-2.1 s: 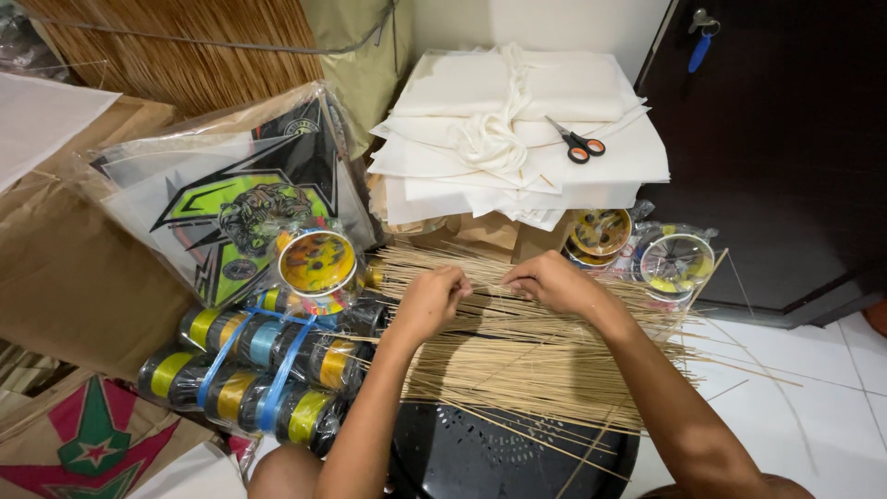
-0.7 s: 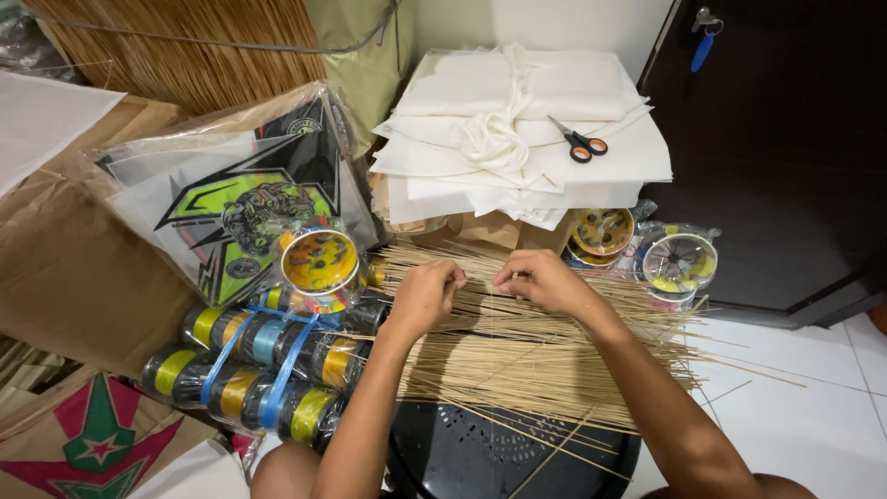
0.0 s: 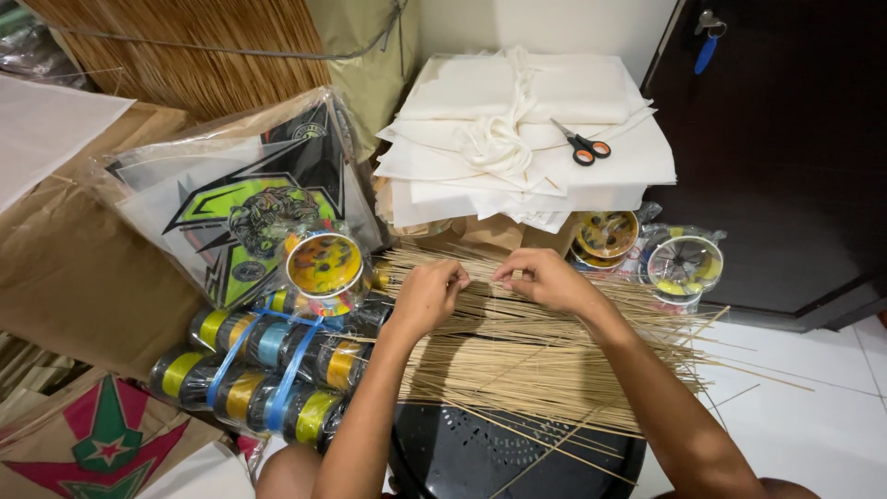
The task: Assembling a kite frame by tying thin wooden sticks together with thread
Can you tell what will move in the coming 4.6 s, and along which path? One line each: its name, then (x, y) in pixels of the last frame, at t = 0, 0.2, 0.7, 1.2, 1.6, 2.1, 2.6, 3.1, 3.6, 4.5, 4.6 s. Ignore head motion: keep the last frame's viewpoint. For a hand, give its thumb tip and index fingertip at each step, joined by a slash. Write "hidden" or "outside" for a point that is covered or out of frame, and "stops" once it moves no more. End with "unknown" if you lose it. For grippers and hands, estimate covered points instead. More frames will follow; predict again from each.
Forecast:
left hand: (463, 285)/(460, 286) (463, 285)/(460, 285) (462, 285)/(459, 286) (462, 286)/(461, 286) (460, 285)/(458, 285) (458, 286)/(457, 286) (460, 287)/(459, 287) (461, 295)/(462, 291) (486, 295)/(490, 292) (478, 283)/(482, 284) (477, 283)/(481, 283)

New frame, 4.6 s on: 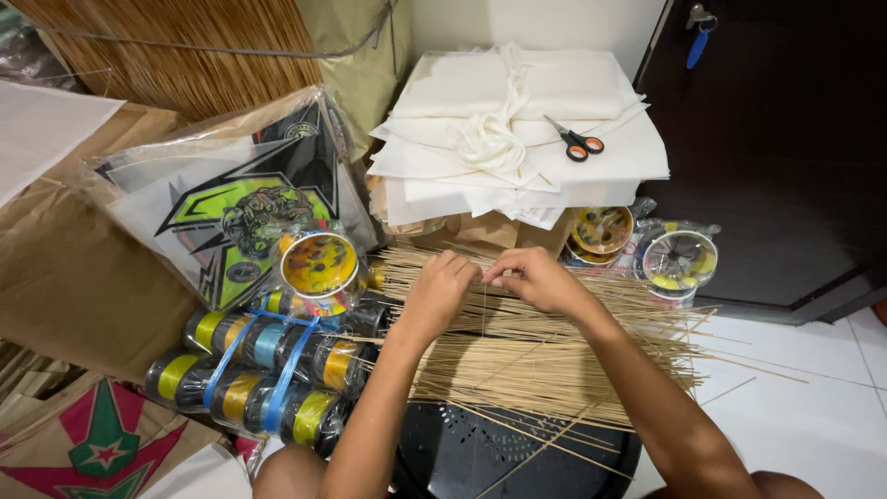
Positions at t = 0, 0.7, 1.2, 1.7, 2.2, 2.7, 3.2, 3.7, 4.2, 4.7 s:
left hand: (471, 279)/(475, 279) (467, 272)/(466, 272) (480, 284)/(481, 291) (472, 268)/(473, 269) (477, 294)/(478, 299) (472, 267)/(479, 272) (473, 296)/(479, 299) (482, 302)/(484, 298) (474, 275)/(475, 269) (473, 270)/(470, 262)
right hand: (492, 284)/(487, 282) (489, 289)/(482, 288) (501, 269)/(493, 264) (488, 288)/(481, 286) (500, 271)/(491, 266) (483, 296)/(476, 292) (498, 276)/(489, 265) (497, 279)/(489, 266) (493, 281)/(484, 269) (486, 280)/(478, 268)

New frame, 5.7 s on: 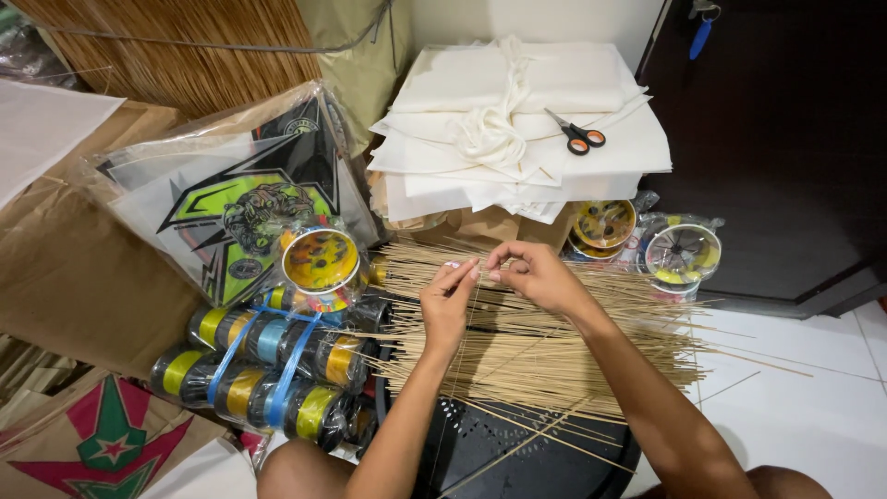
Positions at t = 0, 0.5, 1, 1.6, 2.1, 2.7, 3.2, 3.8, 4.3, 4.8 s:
thin white thread: (478, 281) (480, 277) (481, 275) (482, 282) (493, 288) (491, 289) (477, 269) (474, 277) (481, 290) (497, 278)
left hand: (481, 271)/(478, 256) (479, 275)/(477, 259) (476, 278)/(477, 257) (460, 278)/(452, 251) (429, 271)/(412, 245) (479, 302)/(485, 293) (438, 267)/(442, 268) (438, 293)/(436, 304) (453, 321)/(448, 327) (467, 281)/(471, 266)
right hand: (492, 279)/(487, 265) (493, 281)/(491, 269) (492, 282)/(491, 270) (498, 282)/(495, 269) (504, 281)/(501, 268) (509, 272)/(506, 258) (519, 273)/(514, 260) (526, 266)/(519, 255) (524, 265)/(518, 254) (516, 270)/(511, 256)

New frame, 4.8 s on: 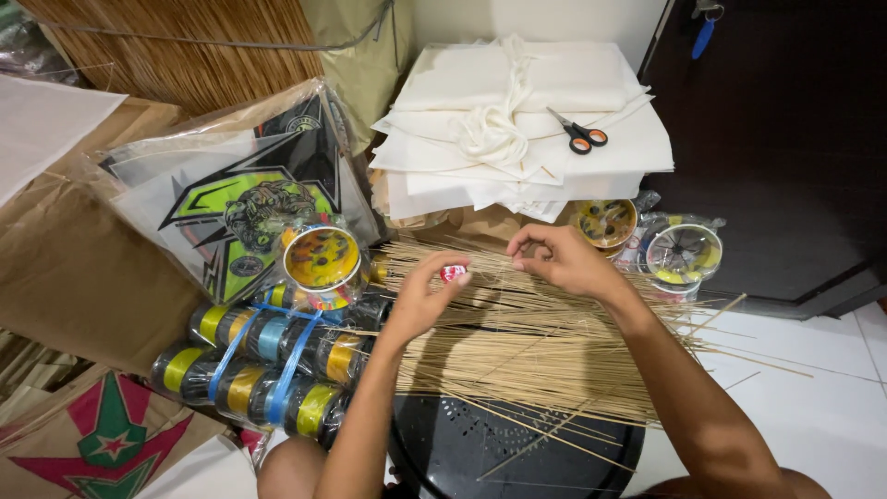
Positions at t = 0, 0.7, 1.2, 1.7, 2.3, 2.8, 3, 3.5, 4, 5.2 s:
left hand: (469, 280)/(473, 265) (500, 275)/(504, 272) (491, 274)/(494, 273) (460, 270)/(468, 245) (497, 291)/(497, 280) (491, 284)/(489, 285) (487, 277)/(486, 279) (484, 274)/(483, 274) (478, 277)/(476, 278) (460, 261)/(466, 270)
right hand: (518, 269)/(513, 255) (515, 274)/(510, 261) (515, 276)/(511, 263) (515, 276)/(513, 265) (515, 276)/(512, 264) (517, 278)/(513, 265) (514, 278)/(510, 265) (510, 281)/(506, 267) (511, 276)/(508, 272) (507, 280)/(492, 271)

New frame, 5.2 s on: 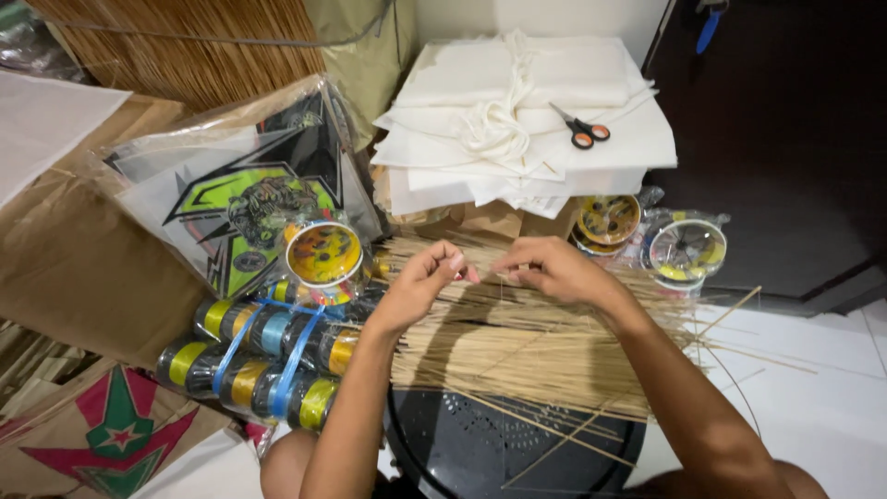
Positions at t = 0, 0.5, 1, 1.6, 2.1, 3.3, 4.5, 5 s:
left hand: (461, 257)/(466, 266) (458, 257)/(464, 267) (440, 254)/(447, 262) (438, 257)/(444, 264) (438, 256)/(444, 264) (437, 260)/(441, 270) (462, 269)/(465, 252) (492, 283)/(494, 276)
right hand: (508, 276)/(494, 268) (516, 277)/(493, 222) (513, 279)/(511, 272) (511, 276)/(505, 272) stops

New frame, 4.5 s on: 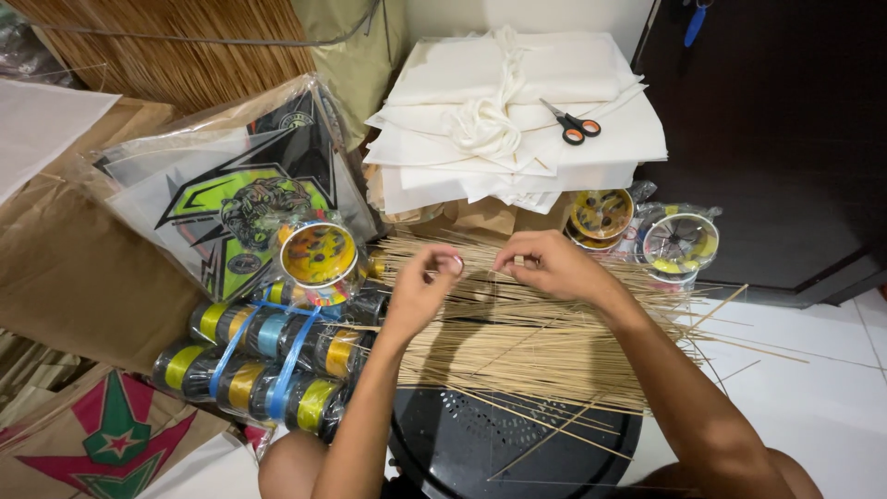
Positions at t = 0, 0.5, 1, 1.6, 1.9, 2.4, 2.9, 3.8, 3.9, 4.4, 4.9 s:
left hand: (456, 266)/(458, 250) (485, 280)/(487, 273) (485, 272)/(489, 274) (485, 286)/(491, 281) (482, 272)/(486, 270) (478, 274)/(486, 274) (479, 274)/(485, 274) (482, 271)/(489, 270) (482, 271)/(489, 269) (493, 285)/(499, 283) (479, 267)/(486, 266)

